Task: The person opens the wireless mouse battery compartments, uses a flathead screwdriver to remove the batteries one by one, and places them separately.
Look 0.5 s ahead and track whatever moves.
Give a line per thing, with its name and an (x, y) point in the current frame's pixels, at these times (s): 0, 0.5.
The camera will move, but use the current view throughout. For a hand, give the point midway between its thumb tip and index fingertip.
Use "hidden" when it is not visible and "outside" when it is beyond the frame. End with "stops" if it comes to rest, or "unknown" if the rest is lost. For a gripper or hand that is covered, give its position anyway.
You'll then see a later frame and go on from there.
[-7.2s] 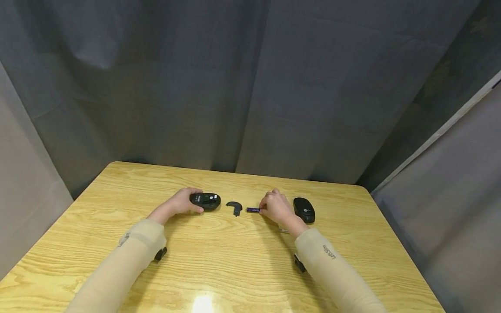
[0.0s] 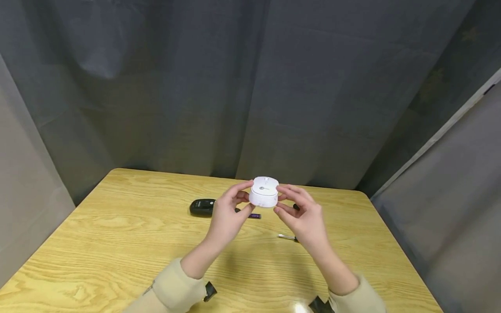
white wireless mouse: (264, 192) (257, 202)

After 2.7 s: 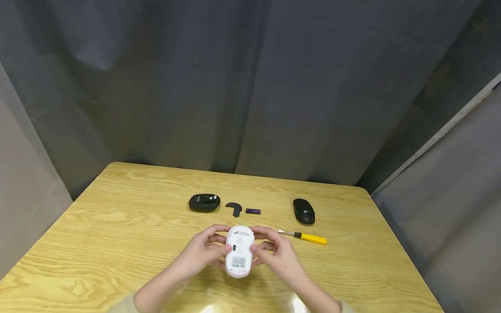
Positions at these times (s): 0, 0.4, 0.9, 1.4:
right hand: (257, 236) (251, 241) (250, 243) (251, 239)

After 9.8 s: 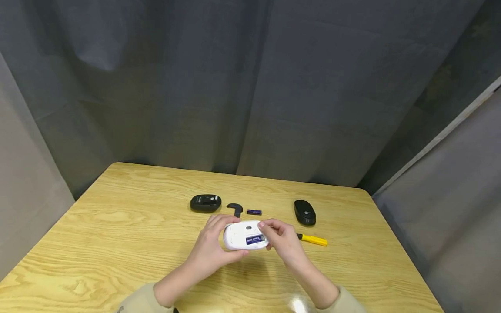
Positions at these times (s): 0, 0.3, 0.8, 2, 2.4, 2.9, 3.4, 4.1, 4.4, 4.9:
white wireless mouse: (245, 236) (245, 235) (238, 232) (226, 229) stops
yellow-handled flathead screwdriver: (306, 238) (306, 238) (306, 238) (306, 238) (301, 234) (302, 234) (301, 233) (300, 220) (301, 209) hidden
dark blue battery with white lettering: (254, 239) (253, 240) (245, 236) (233, 233) stops
left hand: (252, 235) (251, 235) (244, 232) (233, 229) stops
right hand: (265, 223) (266, 223) (279, 219) (309, 229) (310, 233) (309, 236) (309, 235) (309, 224) (308, 218) (301, 217)

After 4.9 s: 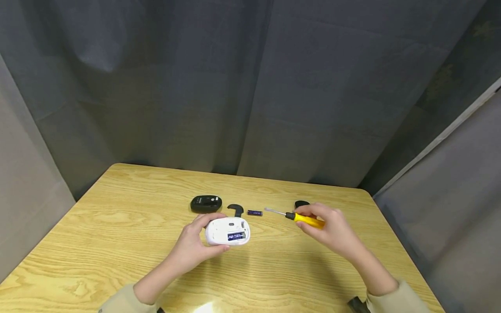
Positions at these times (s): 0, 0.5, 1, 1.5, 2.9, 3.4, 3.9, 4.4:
yellow-handled flathead screwdriver: (297, 217) (289, 224) (281, 235) (279, 241) (269, 246) (269, 247) (276, 241) (278, 238)
dark blue battery with white lettering: (236, 236) (237, 237) (238, 241) (239, 245) (239, 247) (239, 249) (237, 243) (234, 237)
left hand: (235, 230) (237, 231) (239, 235) (239, 237) (242, 240) (242, 242) (237, 237) (234, 230)
right hand: (302, 218) (294, 224) (285, 235) (284, 240) (274, 246) (275, 246) (281, 241) (283, 237)

